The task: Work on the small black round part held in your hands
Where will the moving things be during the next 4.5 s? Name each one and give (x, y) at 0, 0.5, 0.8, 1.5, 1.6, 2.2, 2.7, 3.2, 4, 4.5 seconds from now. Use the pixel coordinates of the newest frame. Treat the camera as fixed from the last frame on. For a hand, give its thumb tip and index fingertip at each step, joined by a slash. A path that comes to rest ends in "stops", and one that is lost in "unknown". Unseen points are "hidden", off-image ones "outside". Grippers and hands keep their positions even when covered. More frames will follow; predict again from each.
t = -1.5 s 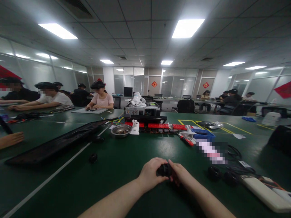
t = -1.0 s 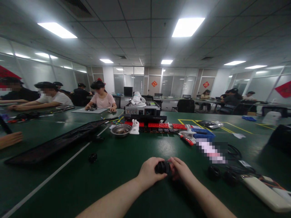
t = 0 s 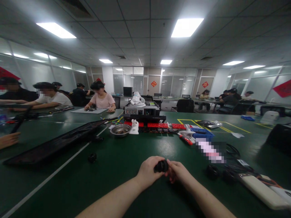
left hand: (163, 174)/(165, 160) (164, 173)/(163, 160) (164, 175)/(165, 160) (162, 171)/(164, 159) (163, 172)/(166, 160) (164, 169)/(162, 161) (165, 174)/(164, 158) (164, 175)/(165, 161) (163, 171)/(162, 159) (163, 167)/(161, 161)
right hand: (167, 158)/(165, 168) (167, 162)/(165, 158) (166, 160)/(166, 168) (168, 156)/(166, 168) (167, 157)/(166, 169) (166, 164)/(164, 159) (166, 160)/(166, 167) (168, 157)/(166, 164) (167, 159)/(165, 164) (165, 167)/(164, 162)

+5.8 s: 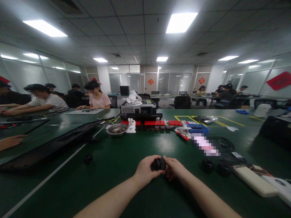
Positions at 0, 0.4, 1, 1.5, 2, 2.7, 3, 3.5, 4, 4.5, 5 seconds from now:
left hand: (162, 172)/(161, 158) (158, 161)/(158, 156) (160, 171)/(160, 155) (160, 167)/(158, 158) (161, 171)/(159, 159) (161, 172)/(160, 156) (159, 163)/(158, 159) (161, 172)/(161, 158) (161, 170)/(160, 158) (159, 163)/(158, 159) (160, 166)/(159, 158)
right hand: (163, 155)/(162, 164) (161, 165)/(159, 157) (163, 155)/(161, 164) (161, 164)/(161, 157) (161, 163)/(161, 159) (162, 157)/(161, 162) (160, 164)/(159, 156) (161, 159)/(161, 164) (163, 155)/(161, 163) (160, 162)/(160, 157) (160, 163)/(161, 163)

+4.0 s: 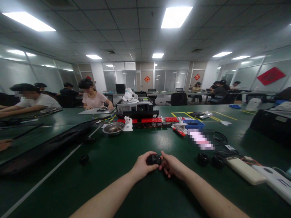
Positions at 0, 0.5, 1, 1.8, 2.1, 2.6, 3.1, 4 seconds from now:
left hand: (158, 166)/(157, 155) (156, 159)/(155, 155) (157, 162)/(156, 155) (158, 164)/(157, 158) (158, 165)/(156, 159) (158, 166)/(157, 159) (157, 164)/(156, 154) (160, 166)/(159, 156)
right hand: (160, 152)/(158, 159) (157, 159)/(157, 153) (157, 159)/(158, 160) (225, 176)/(227, 174) (220, 171)/(221, 168) (215, 173)/(215, 173) (160, 150)/(157, 162) (158, 160)/(158, 161)

